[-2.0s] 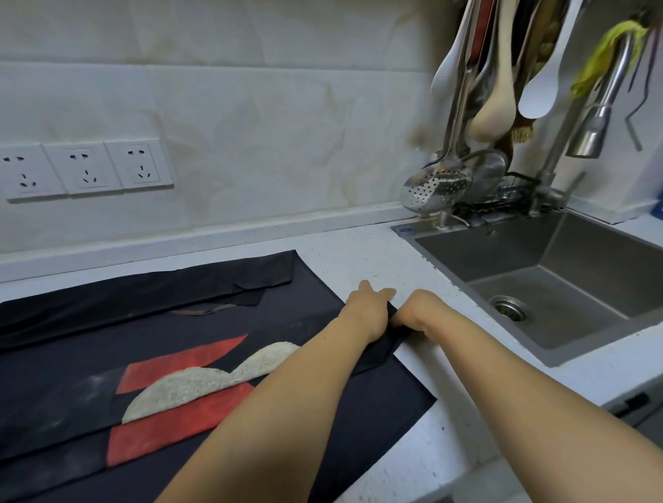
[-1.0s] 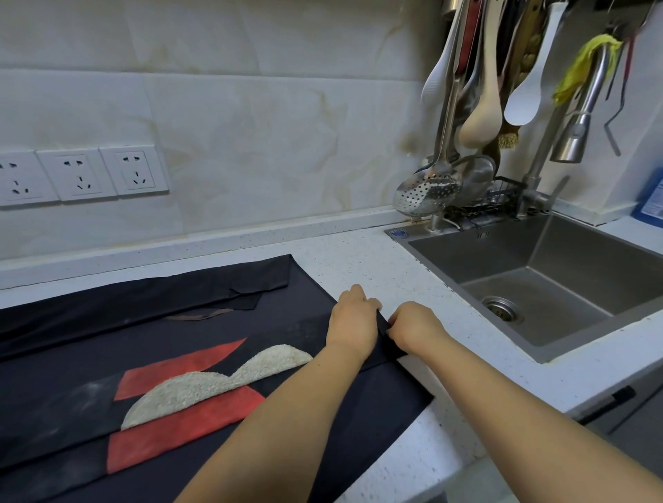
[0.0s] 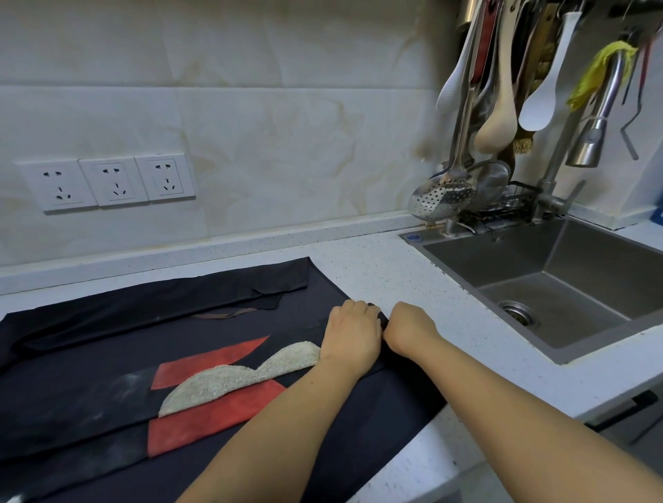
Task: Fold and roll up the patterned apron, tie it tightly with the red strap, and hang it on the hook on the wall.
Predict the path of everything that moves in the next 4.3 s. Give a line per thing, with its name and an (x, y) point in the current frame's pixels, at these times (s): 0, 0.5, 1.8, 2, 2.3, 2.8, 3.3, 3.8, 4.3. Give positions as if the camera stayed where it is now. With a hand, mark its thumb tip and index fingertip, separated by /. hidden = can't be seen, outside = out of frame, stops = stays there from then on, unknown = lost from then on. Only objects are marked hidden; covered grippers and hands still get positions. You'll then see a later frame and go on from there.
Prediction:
black and red daisy-patterned apron with red straps: (202, 389) (201, 389) (171, 404) (165, 405) (169, 404) (167, 406) (168, 406) (163, 410) (162, 411)
left hand: (374, 310)/(377, 307) (363, 315)/(369, 326) (328, 338)/(334, 324) (321, 365)/(322, 353) (319, 360)/(323, 340) (306, 365)/(306, 351) (308, 365)/(310, 347) (290, 382)/(296, 364) (273, 380)/(270, 360)
right hand: (395, 320)/(394, 325) (377, 329)/(383, 335) (352, 332)/(348, 324) (337, 333)/(336, 328) (337, 331)/(337, 332) (320, 331)/(320, 325) (316, 338)/(323, 336) (297, 330)/(299, 332) (281, 347)/(294, 342)

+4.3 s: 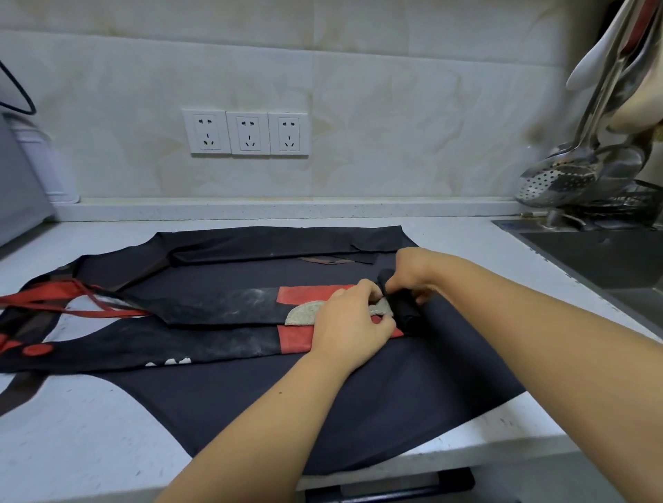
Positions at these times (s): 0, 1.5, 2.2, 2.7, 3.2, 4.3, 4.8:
black and red daisy-patterned apron with red straps: (285, 323) (255, 325) (249, 325) (232, 326) (222, 329) stops
left hand: (385, 313)/(382, 297) (367, 311)/(343, 307) (365, 322)/(340, 333) (313, 325)/(317, 302) (299, 328)/(303, 327) (313, 298)/(287, 316) (308, 323)/(275, 284)
right hand: (387, 291)/(401, 288) (351, 288)/(357, 267) (347, 284)/(359, 284) (326, 290)/(345, 291) (319, 293)/(341, 269) (292, 294)/(301, 281) (292, 267)/(296, 276)

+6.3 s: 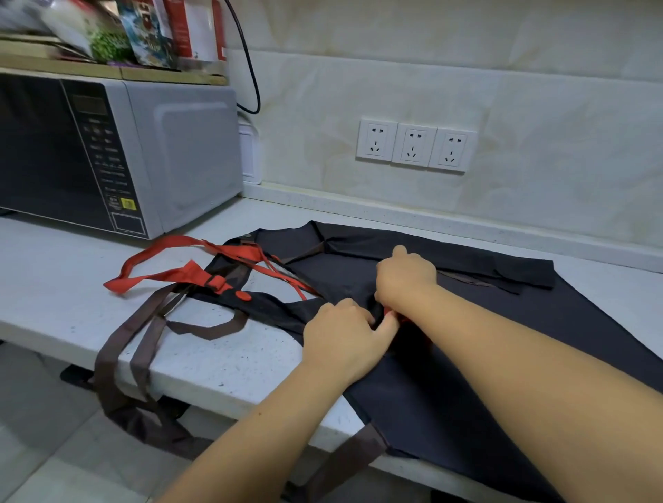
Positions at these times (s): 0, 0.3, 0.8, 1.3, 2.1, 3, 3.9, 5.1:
black and red daisy-patterned apron with red straps: (378, 314) (394, 312) (363, 308) (377, 310) (453, 345) (464, 352) (444, 346) (435, 332)
left hand: (397, 311)/(373, 337) (394, 313)/(374, 327) (394, 312)/(352, 304) (373, 315)/(365, 285) (460, 342)/(444, 333) (457, 339)/(441, 310) (454, 342)/(424, 310) (362, 295)/(368, 294)
right hand: (383, 284)/(387, 273) (403, 280)/(396, 277) (342, 285)/(363, 273) (366, 282)/(374, 289) (423, 295)/(443, 292) (433, 247)/(424, 269) (442, 314)/(429, 319) (459, 307)/(455, 327)

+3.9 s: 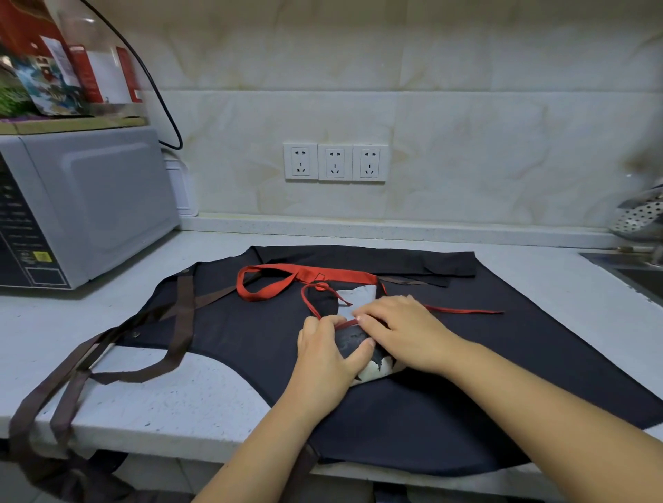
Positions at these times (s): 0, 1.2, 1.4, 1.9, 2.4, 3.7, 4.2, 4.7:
black and red daisy-patterned apron with red straps: (365, 344) (359, 333) (360, 333) (367, 330) (359, 313) (361, 297) stops
left hand: (371, 340)/(346, 314) (288, 310)/(295, 308) (245, 326)/(240, 332) (374, 330)/(363, 312) (347, 282)/(340, 301) (352, 276)/(358, 277) (356, 282)/(366, 281) (361, 278)/(345, 287)
right hand: (358, 315)/(352, 322) (378, 306)/(379, 325) (383, 301)/(381, 315) (376, 297)/(381, 307) (371, 284)/(372, 288) (370, 298)/(374, 277) (372, 312)/(376, 262) (377, 307)/(374, 250)

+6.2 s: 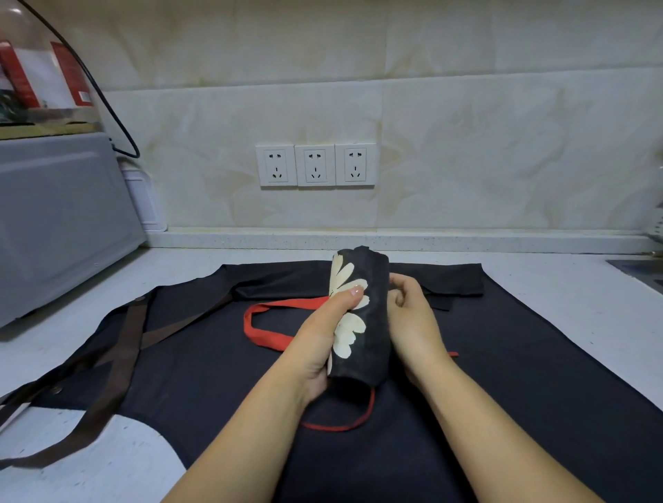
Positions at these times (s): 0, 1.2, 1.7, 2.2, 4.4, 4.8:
black and red daisy-patterned apron with red straps: (359, 316) (271, 304) (290, 300) (326, 306) (351, 327) (358, 340)
left hand: (360, 292)/(369, 287) (259, 267)/(275, 276) (307, 275)/(298, 279) (337, 285)/(338, 274) (332, 302)/(349, 307) (343, 303)/(357, 309)
right hand: (374, 285)/(376, 277) (317, 318)/(312, 348) (358, 285)/(355, 319) (361, 292)/(353, 309) unknown

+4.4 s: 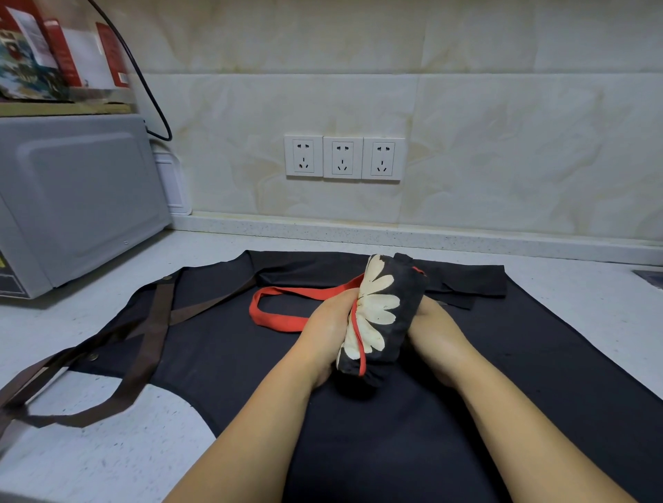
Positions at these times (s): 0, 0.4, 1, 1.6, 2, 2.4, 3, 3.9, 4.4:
black and red daisy-patterned apron with red straps: (380, 316) (386, 329) (370, 305) (366, 311) (383, 339) (369, 335) (383, 293) (380, 296) (363, 287)
left hand: (361, 291)/(380, 296) (372, 293)/(386, 299) (346, 301)/(343, 302) (333, 286)/(346, 299) (368, 311)/(367, 316) (390, 321)/(352, 307) (362, 285)/(381, 281) (386, 291)/(370, 283) (358, 276)/(367, 271)

